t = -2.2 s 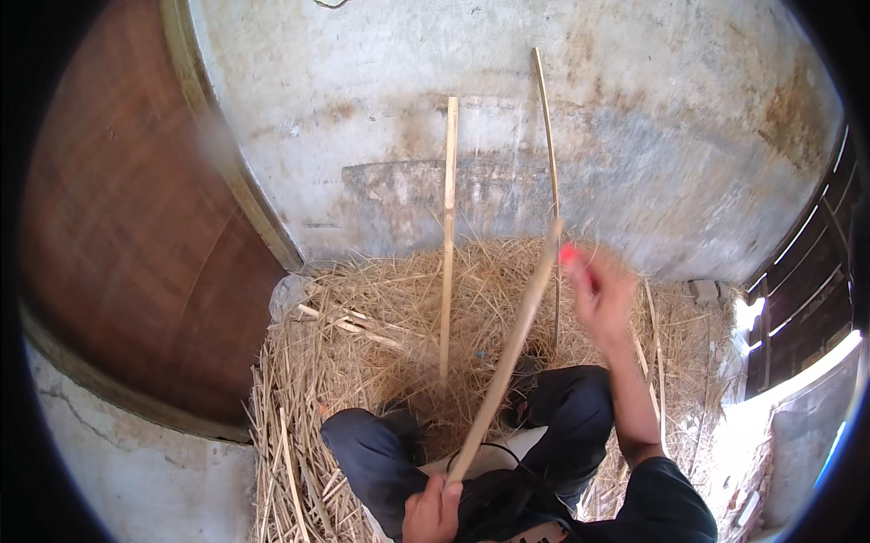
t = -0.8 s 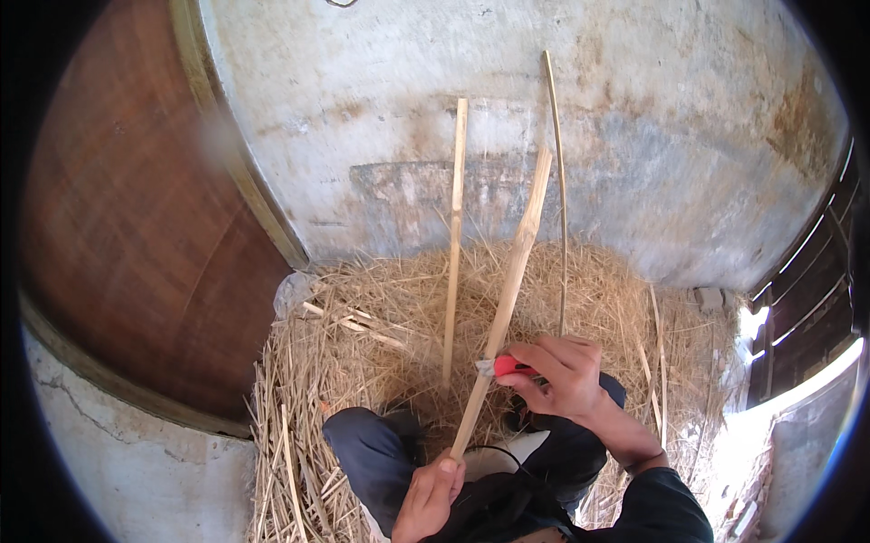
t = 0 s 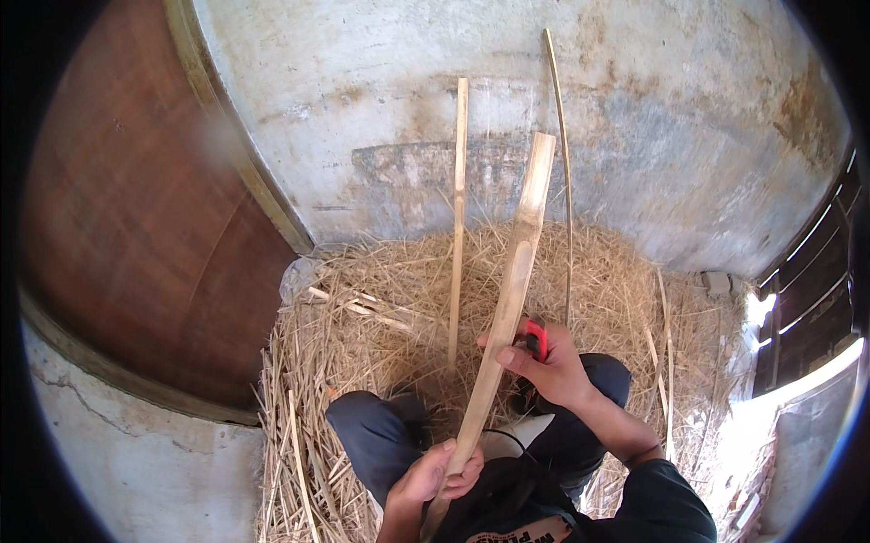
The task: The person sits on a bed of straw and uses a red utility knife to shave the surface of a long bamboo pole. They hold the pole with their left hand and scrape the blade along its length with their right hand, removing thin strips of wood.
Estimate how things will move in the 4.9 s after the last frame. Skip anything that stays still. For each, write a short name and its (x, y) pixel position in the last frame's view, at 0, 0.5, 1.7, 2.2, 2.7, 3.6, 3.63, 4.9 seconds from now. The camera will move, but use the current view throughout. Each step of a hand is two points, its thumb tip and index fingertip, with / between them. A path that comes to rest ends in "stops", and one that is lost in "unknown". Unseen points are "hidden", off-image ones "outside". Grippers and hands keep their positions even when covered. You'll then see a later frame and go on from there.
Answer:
long split bamboo pole: (506, 322) (510, 325) (491, 314) (471, 356) (497, 308) (495, 312) (496, 312) (493, 327)
red utility knife: (536, 335) (545, 340) (502, 366) (612, 256) (495, 399) (490, 404) (489, 405) (513, 385)
left hand: (447, 436)/(472, 469) (465, 409)/(481, 442) (464, 433)/(471, 442) (452, 446)/(461, 459) (464, 428)/(465, 434) (459, 428)/(460, 423) (460, 428)/(461, 422) (462, 434)/(454, 430)
right hand: (493, 356)/(483, 337) (518, 362)/(520, 334) (493, 379)/(507, 347) (596, 266)/(602, 249) (489, 408)/(497, 381) (484, 414)/(495, 388) (484, 414)/(495, 388) (503, 397)/(515, 372)

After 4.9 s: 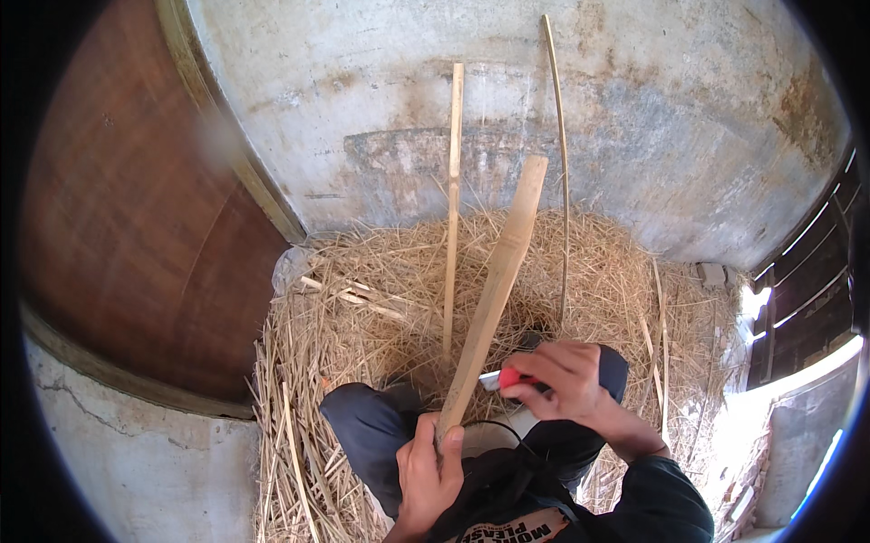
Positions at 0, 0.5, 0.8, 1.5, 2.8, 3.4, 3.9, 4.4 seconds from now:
long split bamboo pole: (488, 318) (502, 306) (508, 321) (486, 303) (467, 316) (483, 308) (486, 345) (486, 352)
red utility knife: (510, 377) (495, 398) (527, 347) (490, 388) (500, 373) (480, 396) (521, 310) (546, 264)
left hand: (458, 428)/(450, 423) (469, 426)/(459, 418) (473, 437)/(464, 430) (450, 424)/(457, 431) (437, 426)/(449, 439) (449, 424)/(457, 433) (453, 451)/(455, 455) (448, 461)/(453, 466)
right hand: (499, 390)/(512, 364) (486, 405)/(500, 379) (511, 358)/(527, 332) (482, 401)/(492, 374) (491, 385)/(502, 360) (475, 404)/(486, 379) (509, 322)/(525, 301) (552, 256)/(564, 245)

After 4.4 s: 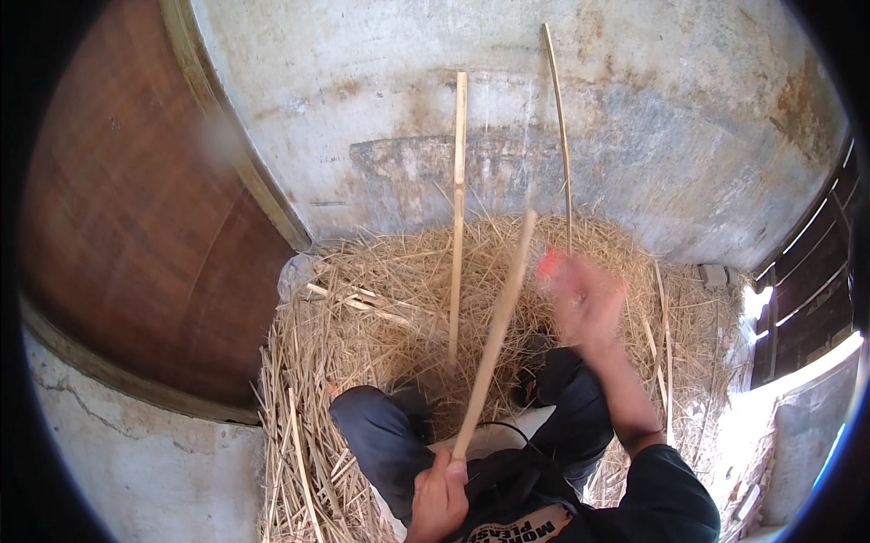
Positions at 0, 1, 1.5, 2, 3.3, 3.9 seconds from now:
long split bamboo pole: (492, 353) (496, 342) (517, 330) (517, 290) (522, 256) (518, 260)
red utility knife: (549, 265) (541, 312) (576, 283) (570, 303) (495, 387) (494, 385)
left hand: (457, 460)/(461, 466) (448, 414)/(468, 447) (454, 471)/(486, 463) (457, 445)/(461, 451) (471, 409)/(460, 416) (467, 415)/(458, 420)
right hand: (555, 257)/(566, 246) (503, 333)/(495, 325) (537, 291)/(526, 293) (551, 319)/(549, 297) (491, 397)/(501, 370) (488, 393)/(503, 368)

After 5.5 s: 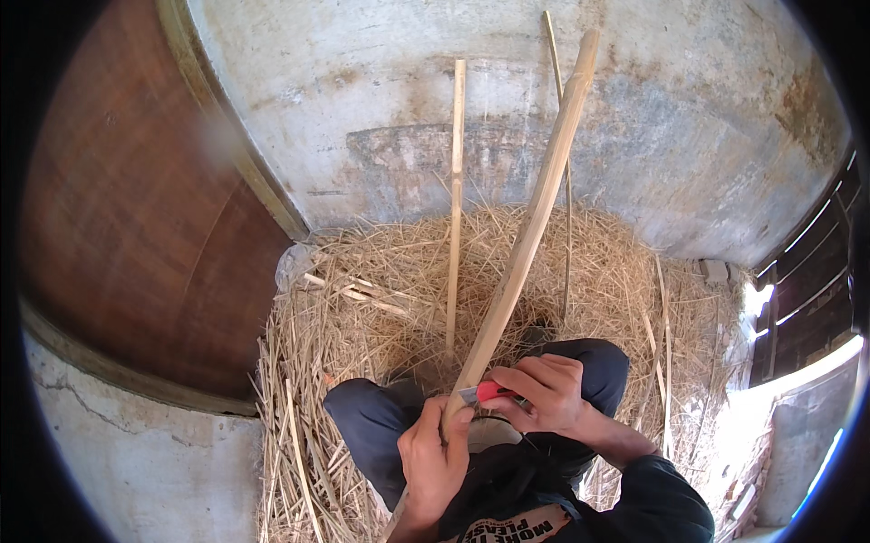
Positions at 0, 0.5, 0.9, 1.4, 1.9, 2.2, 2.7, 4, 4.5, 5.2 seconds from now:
long split bamboo pole: (523, 254) (531, 251) (533, 256) (532, 281) (518, 315) (479, 284) (514, 258) (518, 317) (514, 320) (484, 253)
red utility knife: (488, 391) (493, 390) (500, 386) (530, 341) (637, 185) (597, 238) (484, 390) (584, 219) (592, 190) (495, 363)
left hand: (468, 409)/(457, 406) (471, 410)/(458, 410) (469, 417)/(457, 416) (468, 431)/(455, 433) (452, 452)/(449, 451) (438, 440)/(438, 449) (461, 418)/(452, 418) (460, 455)/(454, 454) (450, 465)/(446, 458) (433, 419)/(446, 441)
right hand: (483, 403)/(495, 375) (486, 399)/(503, 373) (489, 394)/(508, 368) (515, 350)/(533, 328) (631, 190)/(626, 187) (592, 241)/(591, 235) (479, 402)/(490, 373) (578, 221)/(582, 210) (596, 186)/(599, 187) (490, 374)/(499, 347)

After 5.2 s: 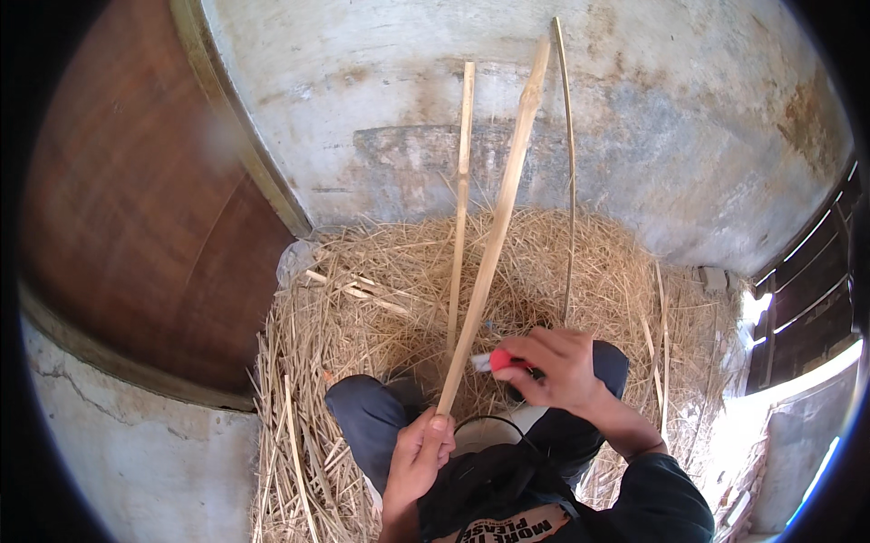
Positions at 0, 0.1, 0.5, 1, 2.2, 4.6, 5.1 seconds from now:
long split bamboo pole: (492, 252) (506, 246) (511, 245) (513, 241) (521, 245) (518, 310) (517, 311)
red utility knife: (502, 360) (491, 371) (481, 387) (483, 388) (499, 374) (551, 304) (550, 304)
left hand: (437, 415)/(449, 438) (445, 415)/(455, 435) (453, 415)/(458, 431) (454, 412)/(461, 426) (461, 419)/(465, 434) unknown
right hand: (496, 371)/(505, 345) (487, 384)/(498, 355) (476, 399)/(487, 368) (477, 401)/(489, 371) (490, 384)/(507, 357) (517, 313)/(513, 323) (516, 313)/(513, 321)

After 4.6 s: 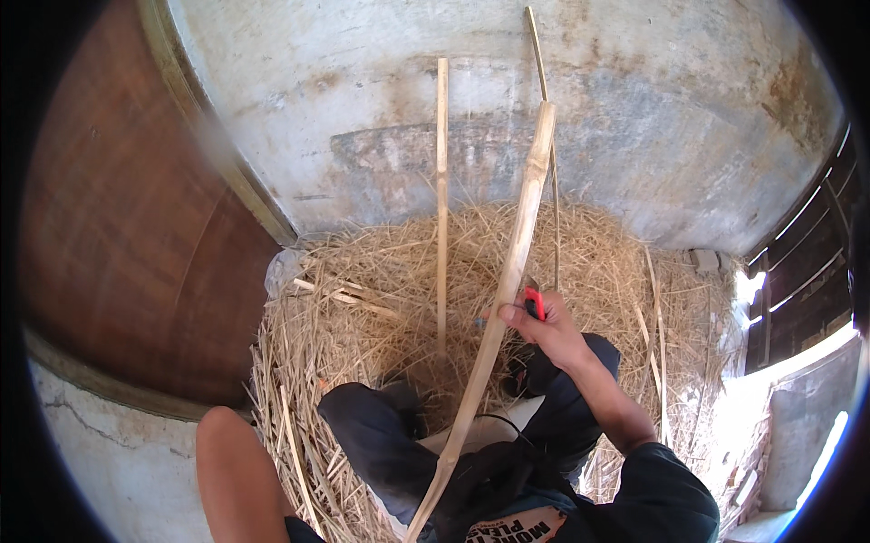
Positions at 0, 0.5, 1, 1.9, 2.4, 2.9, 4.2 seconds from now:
long split bamboo pole: (502, 310) (501, 310) (502, 309) (520, 230) (514, 230) (511, 234) (488, 255)
red utility knife: (534, 301) (533, 301) (543, 291) (497, 385) (492, 387) (495, 379) (482, 386)
right hand: (500, 313)/(497, 322) (500, 313)/(497, 321) (507, 302)/(497, 308) (491, 399)/(499, 365) (489, 397)/(495, 364) (489, 389)/(499, 357) (480, 398)/(485, 368)

